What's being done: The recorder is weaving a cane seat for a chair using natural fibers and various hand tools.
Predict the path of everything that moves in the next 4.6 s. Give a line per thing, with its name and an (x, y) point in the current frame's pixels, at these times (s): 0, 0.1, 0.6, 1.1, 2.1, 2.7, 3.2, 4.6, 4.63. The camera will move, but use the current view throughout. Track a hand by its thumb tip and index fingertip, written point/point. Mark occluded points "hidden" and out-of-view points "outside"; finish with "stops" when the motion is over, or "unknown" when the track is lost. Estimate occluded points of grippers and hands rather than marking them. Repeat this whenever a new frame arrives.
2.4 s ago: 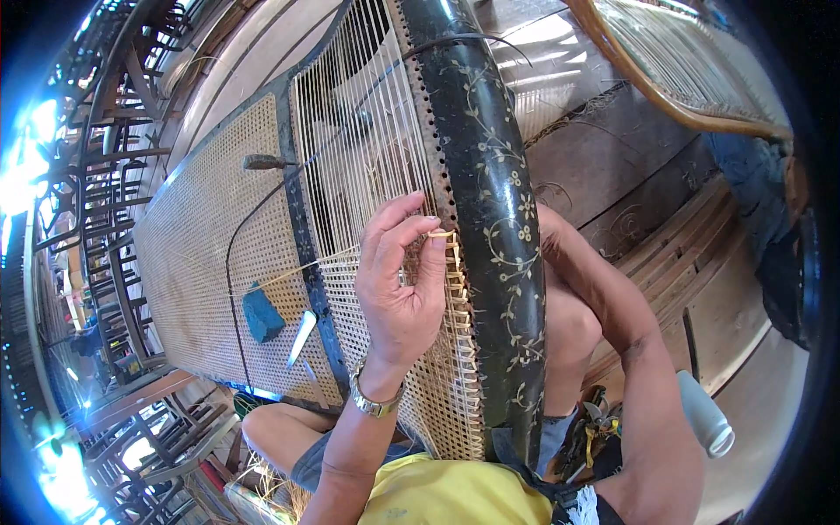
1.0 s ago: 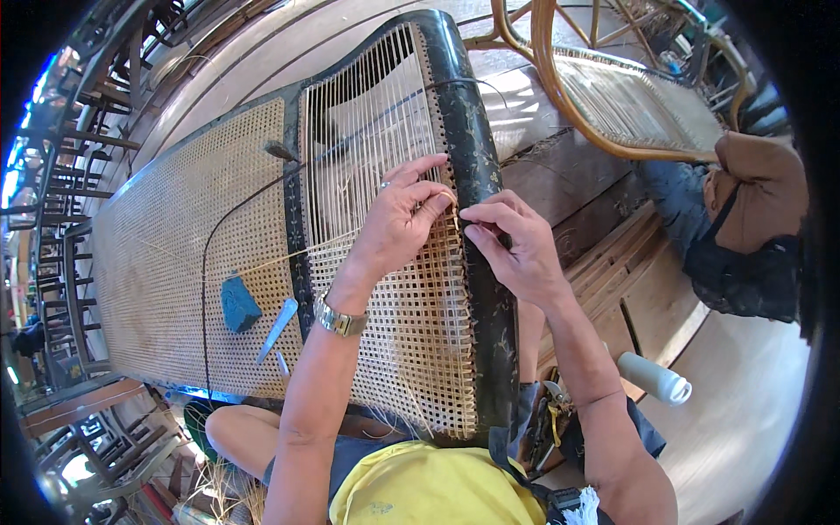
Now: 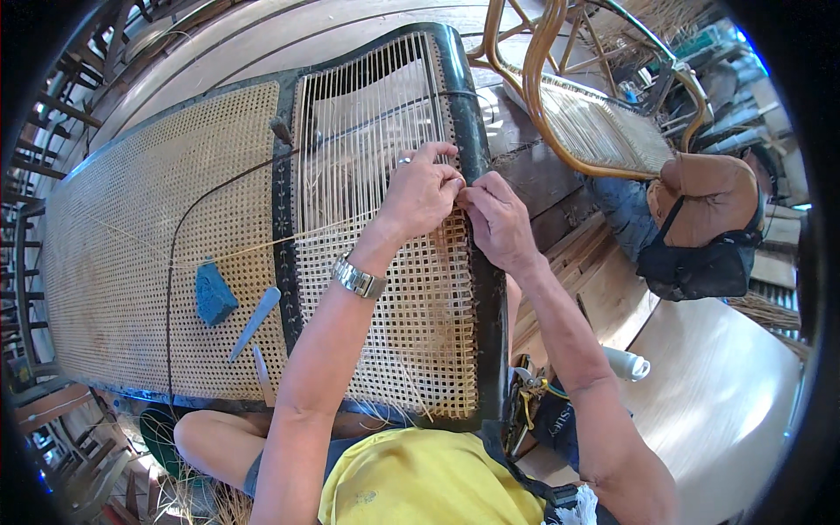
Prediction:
long thin cane strand: (295, 236) (298, 235) (299, 235) (297, 236) (291, 238) (293, 237) (298, 235) (313, 234) (312, 233)
left hand: (459, 184)/(457, 189) (460, 185)/(459, 187) (457, 190)/(455, 189) (457, 191)/(461, 187) (465, 175)/(463, 179) (452, 184)/(434, 154) (447, 199)/(430, 205) (303, 235)/(293, 236) (305, 235)/(295, 235)
right hand: (468, 206)/(465, 197) (470, 207)/(467, 198) (473, 209)/(472, 205) (474, 204)/(475, 202) (468, 213)/(470, 198) (476, 203)/(477, 200) stops

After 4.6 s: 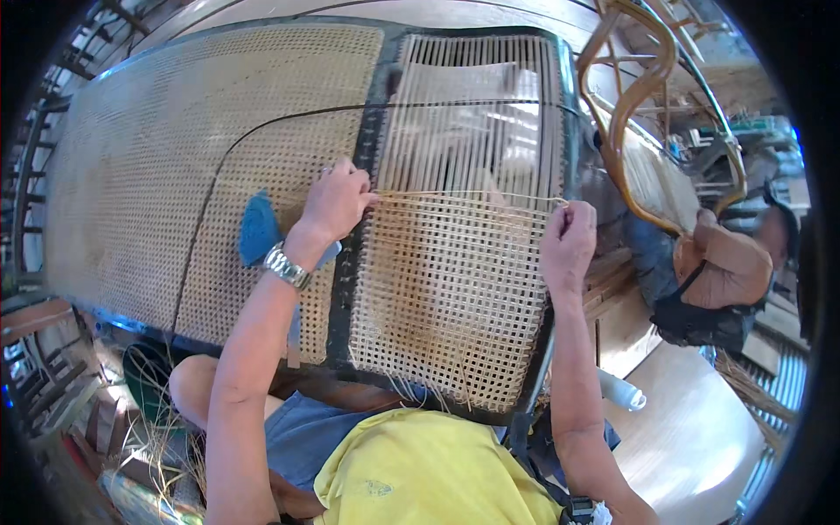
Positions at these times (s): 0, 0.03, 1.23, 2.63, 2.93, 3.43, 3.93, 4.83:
long steel blade: (328, 255) (328, 255) (328, 255) (328, 255) (328, 255) (283, 285) (380, 261) (592, 158)
long thin cane strand: (387, 196) (387, 194) (363, 186) (357, 193) (334, 193) (240, 168) (368, 191) (399, 190)
left hand: (369, 194)/(357, 192) (372, 194)/(360, 191) (299, 184)/(277, 194) (293, 198)/(274, 210) (285, 194)/(269, 199) (92, 180)/(81, 182) (349, 199)/(344, 183) (391, 186)/(366, 195)
right hand: (561, 210)/(562, 211) (561, 210)/(563, 211) (553, 210)/(538, 206) (528, 234)/(544, 212) (532, 227)/(543, 209) (319, 262)/(308, 243) (437, 256)/(438, 247) (626, 163)/(622, 166)

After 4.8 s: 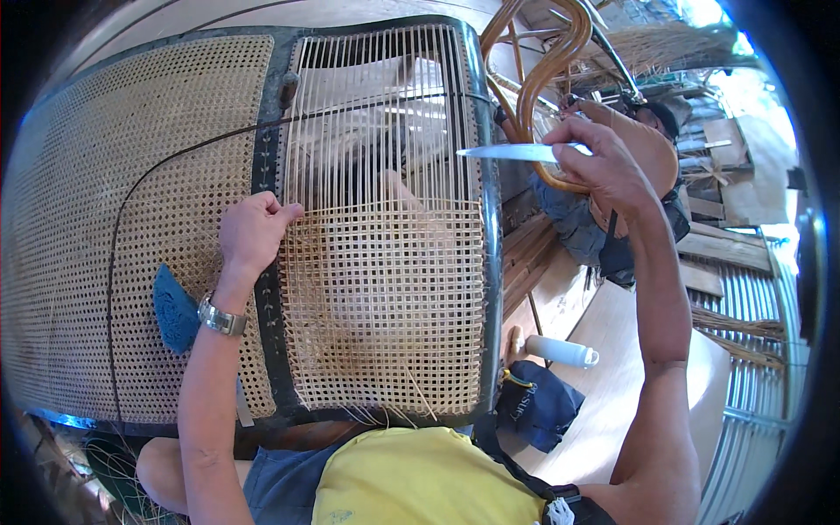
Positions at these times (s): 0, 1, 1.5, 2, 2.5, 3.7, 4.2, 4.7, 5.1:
long steel blade: (522, 152) (464, 134) (475, 146) (509, 172) (526, 184) (451, 179) (430, 162) (462, 173) (485, 160)
left hand: (301, 209)/(276, 223) (296, 223)/(274, 241) (293, 217)/(270, 232) (292, 216)/(269, 232) (290, 216)/(267, 234) (295, 221)/(272, 237) (293, 220)/(272, 237) (293, 214)/(270, 231) (291, 213)/(266, 229)
right hand: (555, 150)/(549, 152) (492, 135)/(481, 140) (508, 136)/(496, 136) (533, 171)/(522, 174) (550, 175)/(540, 177) (486, 144)/(478, 148) (465, 136)/(458, 139) (494, 145)/(487, 147) (514, 152)/(504, 156)

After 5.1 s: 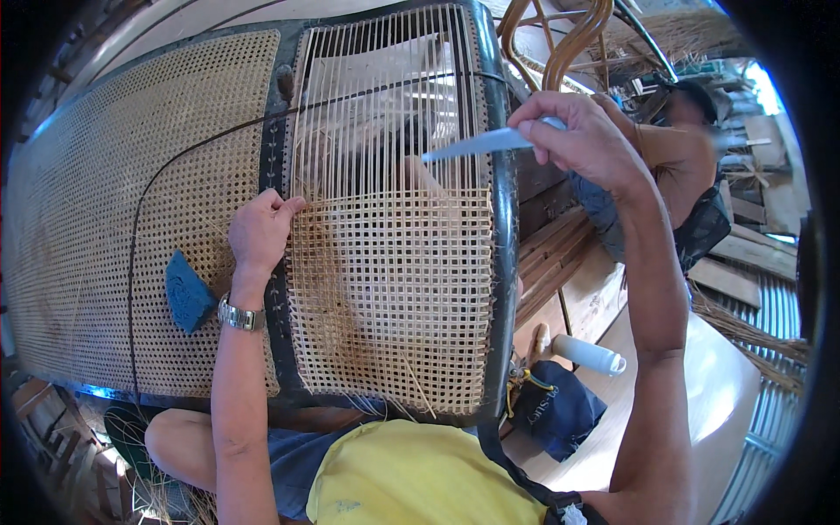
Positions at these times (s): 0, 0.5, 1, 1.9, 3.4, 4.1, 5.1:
long steel blade: (488, 142) (527, 170) (510, 303) (540, 343) (378, 323) (222, 299) (222, 299)
short pointed steel blade: hidden hidden hidden hidden (255, 396) (238, 351) (608, 218)
long thin cane strand: (310, 201) (308, 202) (271, 209) stops
left hand: (302, 201)/(278, 216) (301, 201)/(277, 218) (314, 187)/(304, 166) (477, 209)/(501, 168) (414, 346)/(414, 324) (251, 369)/(239, 372) (479, 219)/(450, 165)
right hand: (521, 132)/(512, 137) (558, 148)/(549, 151) (548, 291)/(546, 287) (561, 329)/(562, 331) (419, 368)/(408, 355) (427, 384)/(418, 374) (542, 214)/(541, 207)

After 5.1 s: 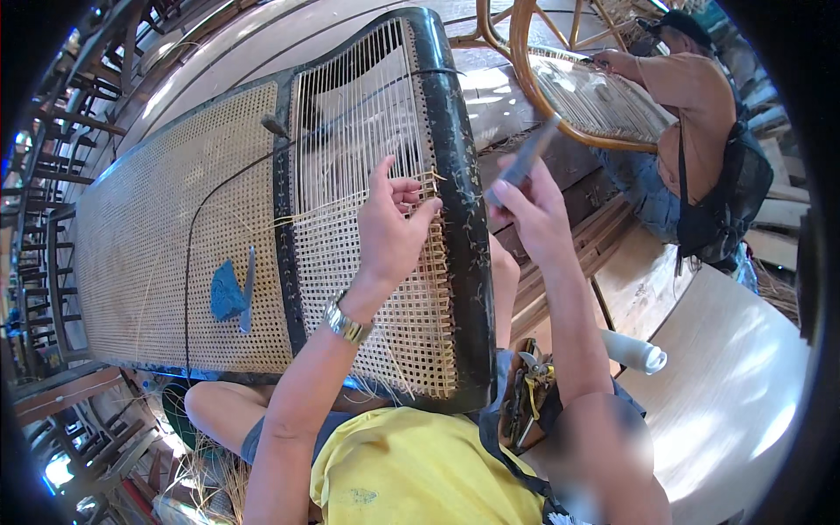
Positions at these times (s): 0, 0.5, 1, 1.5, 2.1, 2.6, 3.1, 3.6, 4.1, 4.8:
short pointed steel blade: (522, 160) (467, 143) (453, 135) (428, 133) (469, 123) (441, 123) (430, 127) (556, 214) (198, 294) hidden
left hand: (437, 202)/(398, 159) (429, 197)/(396, 151) (428, 201)/(413, 177) (408, 180)/(391, 173) (440, 195)/(435, 168) (432, 193)/(430, 183) (306, 155)/(311, 161) (377, 386)/(352, 356) (203, 302)/(208, 299) (197, 288)/(192, 283)
right hand: (498, 184)/(497, 178) (444, 148)/(445, 152) (433, 143)/(444, 155) (419, 153)/(429, 160) (455, 121)/(454, 135) (420, 138)/(432, 145) (417, 145)/(422, 146) (553, 234)/(544, 244) (396, 331)/(397, 322) (242, 309)/(227, 276)

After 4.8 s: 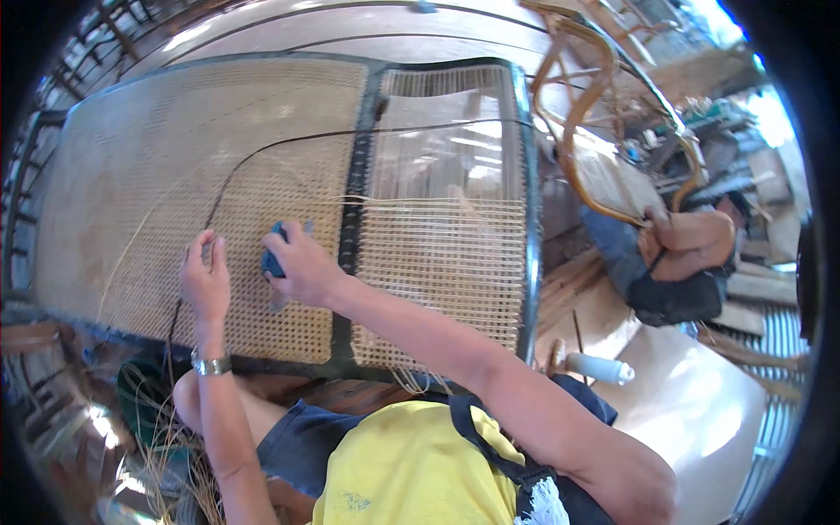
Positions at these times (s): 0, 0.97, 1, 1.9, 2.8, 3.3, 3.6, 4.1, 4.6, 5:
blue sponge: (274, 252) (492, 121) (490, 124) (430, 210) (536, 192) (333, 227) (310, 261) stops
long thin cane strand: (352, 199) (352, 199) (352, 199) (352, 199) (352, 199) (348, 202) (363, 198) (336, 184) (199, 204) (358, 189)
left hand: (221, 244)/(212, 237) (254, 249)/(246, 234) (260, 246)/(251, 232) (226, 359)/(202, 333) (238, 209)/(221, 192) (326, 196)/(325, 189) (351, 201)/(351, 189) (274, 173)/(263, 179) (64, 261)/(63, 271) (88, 275)/(87, 279)
right hand: (274, 281)/(267, 239) (465, 136)/(473, 122) (483, 134)/(486, 128) (453, 221)/(441, 185) (530, 203)/(547, 181) (339, 247)/(335, 220) (320, 287)/(318, 244) (409, 178)/(403, 166) (242, 191)/(256, 196) (606, 194)/(592, 196)

